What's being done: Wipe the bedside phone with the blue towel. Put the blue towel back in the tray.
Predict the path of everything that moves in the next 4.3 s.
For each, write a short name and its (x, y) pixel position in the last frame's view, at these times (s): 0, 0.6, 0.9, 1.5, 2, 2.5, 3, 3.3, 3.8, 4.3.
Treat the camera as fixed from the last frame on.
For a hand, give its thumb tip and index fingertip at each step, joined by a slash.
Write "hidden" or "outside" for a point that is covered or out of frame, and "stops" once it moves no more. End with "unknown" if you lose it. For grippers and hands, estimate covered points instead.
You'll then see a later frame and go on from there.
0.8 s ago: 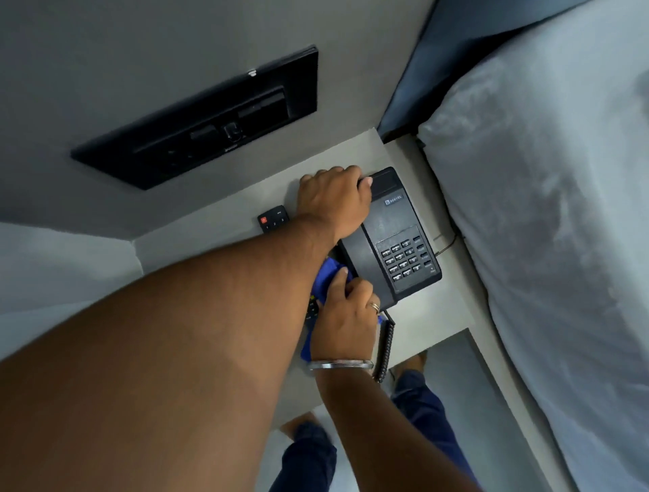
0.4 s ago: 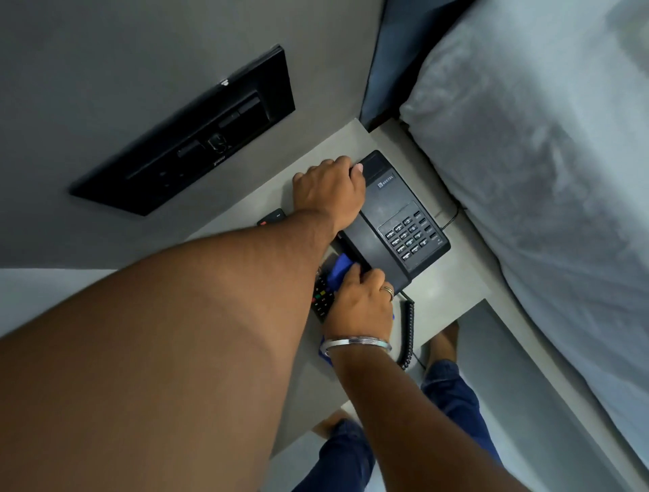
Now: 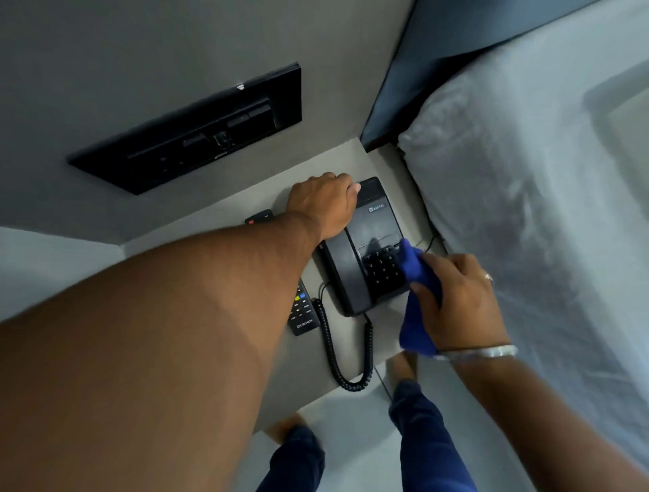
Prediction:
blue towel: (417, 296) (403, 291) (545, 235) hidden hidden outside outside outside hidden hidden
left hand: (352, 182)/(340, 191) (341, 181)/(331, 195) (448, 183)/(439, 177) unknown
right hand: (420, 287)/(426, 258) (406, 308)/(393, 294) (516, 189)/(517, 144) outside outside outside outside outside (377, 258)/(394, 208) (326, 301)/(321, 259)

